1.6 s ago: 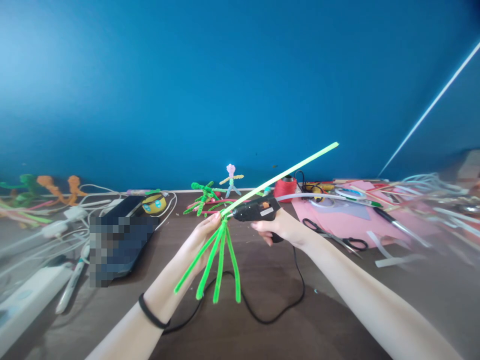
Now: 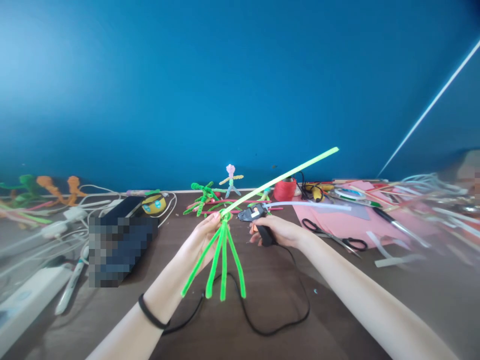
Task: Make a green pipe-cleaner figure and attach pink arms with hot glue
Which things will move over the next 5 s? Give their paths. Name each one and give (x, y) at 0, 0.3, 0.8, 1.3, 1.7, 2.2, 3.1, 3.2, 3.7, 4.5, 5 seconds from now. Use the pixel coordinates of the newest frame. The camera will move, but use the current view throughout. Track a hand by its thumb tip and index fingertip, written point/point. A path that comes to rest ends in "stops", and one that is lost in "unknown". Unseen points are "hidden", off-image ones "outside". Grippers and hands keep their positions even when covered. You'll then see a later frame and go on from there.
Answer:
green pipe-cleaner figure: (224, 223) (225, 223) (227, 224) (231, 227) (234, 230) (232, 230) (233, 234) (233, 234) (234, 238) (234, 238) (235, 231)
black hot glue gun: (257, 217) (250, 228) (251, 232) (266, 252) stops
left hand: (223, 217)/(225, 213) (222, 217)/(225, 215) (225, 216)/(224, 217) (229, 220)/(223, 226) (231, 222)/(224, 228) (229, 220)/(222, 227) (229, 221)/(232, 224) (230, 223)/(231, 227) (232, 226)/(236, 229) (233, 224)/(246, 224) (227, 214)/(229, 221)
right hand: (252, 223)/(253, 230) (248, 224)/(250, 242) (251, 230)/(264, 244) (250, 217)/(247, 219) (246, 221)/(243, 223) (246, 222)/(244, 228) (242, 229)/(246, 234) (242, 230)/(245, 233) (242, 236)/(241, 234) (243, 233)/(242, 233) (243, 228)/(242, 230)

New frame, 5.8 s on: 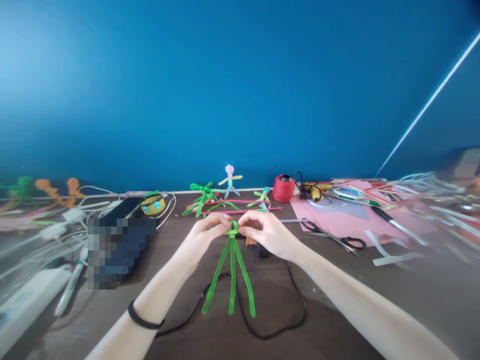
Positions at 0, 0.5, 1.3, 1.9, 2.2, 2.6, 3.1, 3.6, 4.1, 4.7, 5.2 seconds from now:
green pipe-cleaner figure: (233, 236) (232, 235) (232, 236) (232, 240) (232, 239) (232, 239) (231, 240) (228, 238) (229, 236) (211, 219) (208, 219)
black hot glue gun: (262, 250) (262, 250) (262, 250) (262, 250) (262, 250) (262, 250) (262, 250) (262, 250) (262, 250) (248, 231) (250, 221)
left hand: (230, 223)/(228, 229) (230, 223)/(229, 227) (231, 226)/(230, 230) (230, 227)/(229, 235) (230, 226)/(231, 235) (234, 231)/(232, 238) (232, 229)/(242, 225) (229, 228)/(236, 220) (228, 227)/(227, 232) (208, 214)/(212, 213) (205, 212)/(211, 210)
right hand: (238, 231)/(240, 232) (237, 228)/(237, 233) (236, 231)/(240, 235) (235, 234)/(235, 235) (234, 232)/(237, 235) (234, 231)/(237, 236) (235, 231)/(238, 233) (236, 230)/(237, 236) (237, 228)/(241, 227) (248, 238)/(259, 239) (255, 238)/(253, 233)

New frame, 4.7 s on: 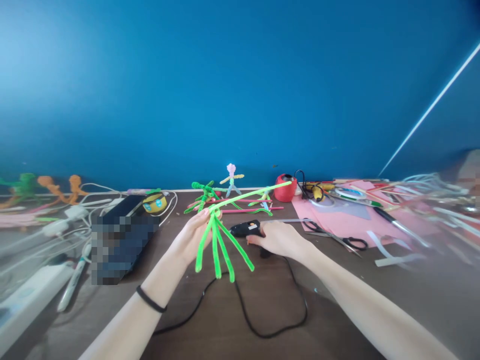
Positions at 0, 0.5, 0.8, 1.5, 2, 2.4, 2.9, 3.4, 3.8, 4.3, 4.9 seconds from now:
green pipe-cleaner figure: (215, 217) (212, 217) (214, 217) (240, 240) (230, 233) (213, 222) (210, 221) (219, 223) stops
black hot glue gun: (251, 230) (253, 220) (252, 225) (264, 234) (264, 234) (252, 226) (257, 207) (257, 212) stops
left hand: (211, 212)/(215, 211) (208, 210)/(214, 208) (211, 212)/(215, 209) (242, 232)/(241, 237) (233, 229)/(237, 230) (212, 216)/(218, 214) (209, 213)/(212, 212) (220, 217)/(222, 217) stops
right hand: (251, 237)/(261, 238) (258, 237)/(255, 232) (258, 236)/(263, 232) (259, 210)/(252, 217) (254, 211)/(247, 206) (257, 238)/(265, 233) (258, 227)/(256, 222) (252, 231)/(254, 236) (251, 231)/(257, 236) (254, 232)/(259, 237) (256, 232)/(262, 238)

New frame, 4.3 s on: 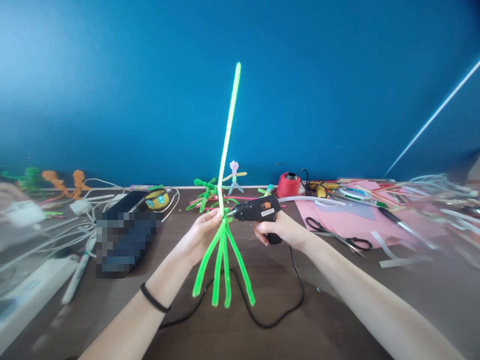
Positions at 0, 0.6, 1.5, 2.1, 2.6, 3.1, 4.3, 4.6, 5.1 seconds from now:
green pipe-cleaner figure: (224, 221) (224, 221) (224, 221) (223, 220) (224, 222) (226, 222) (239, 232) stops
black hot glue gun: (261, 210) (261, 210) (261, 210) (261, 209) (261, 209) (253, 226) (256, 233) stops
left hand: (225, 215)/(228, 216) (226, 216)/(228, 216) (226, 215)/(228, 216) (224, 215)/(226, 214) (223, 214)/(227, 214) (224, 216)/(226, 216) (238, 226)/(233, 229) stops
right hand: (258, 230)/(263, 235) (259, 231)/(266, 237) (258, 230)/(266, 237) (255, 225)/(260, 232) (256, 214)/(256, 224) (254, 222)/(270, 235) (251, 214)/(248, 220) (250, 217)/(251, 221) (246, 226)/(256, 225)

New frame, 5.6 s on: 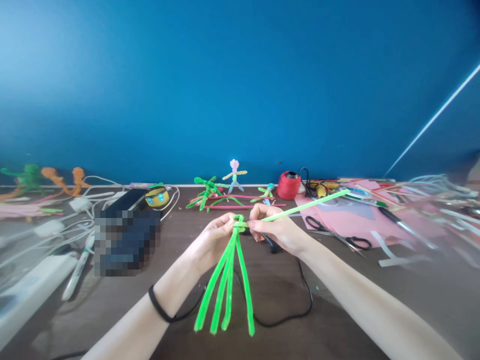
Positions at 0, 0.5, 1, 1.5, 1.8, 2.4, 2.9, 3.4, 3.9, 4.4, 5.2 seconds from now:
green pipe-cleaner figure: (237, 230) (237, 233) (237, 234) (241, 232) (242, 231) (240, 235) (242, 236) (242, 236) (241, 236) (241, 238) (243, 241)
left hand: (237, 221)/(239, 222) (239, 225)/(241, 223) (238, 227)/(240, 229) (234, 215)/(233, 221) (240, 222)/(238, 227) (240, 221)/(237, 230) (238, 226)/(238, 228) (238, 224)/(239, 229) (241, 223)/(239, 232) (240, 224)/(240, 228) (243, 227)/(248, 232)
right hand: (248, 224)/(256, 225) (247, 227)/(247, 228) (246, 228)/(247, 228) (246, 226)/(248, 227) (246, 226)/(249, 227) (247, 230)/(246, 233) (248, 231)/(247, 235) (247, 231)/(246, 235) (247, 232)/(251, 237) (249, 234)/(253, 240) (251, 236)/(258, 243)

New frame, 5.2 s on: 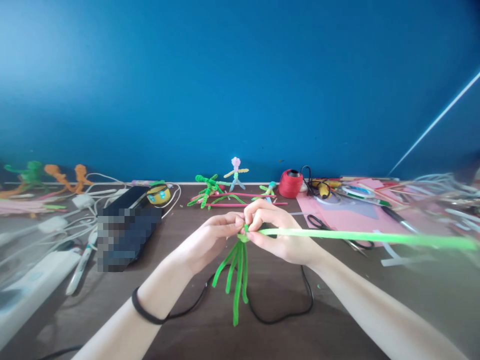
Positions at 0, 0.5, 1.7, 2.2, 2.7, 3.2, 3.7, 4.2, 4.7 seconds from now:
left hand: (244, 225)/(248, 230) (243, 224)/(245, 227) (242, 221)/(241, 228) (243, 220)/(243, 230) (242, 219)/(248, 225) (238, 220)/(241, 223) (242, 227)/(240, 228) (239, 225)/(235, 230) (238, 225)/(235, 229)
right hand: (251, 234)/(258, 241) (250, 231)/(259, 237) (248, 220)/(248, 222) (243, 228)/(248, 228) (245, 224)/(248, 227) (242, 225)/(248, 226) (245, 224)/(249, 224) stops

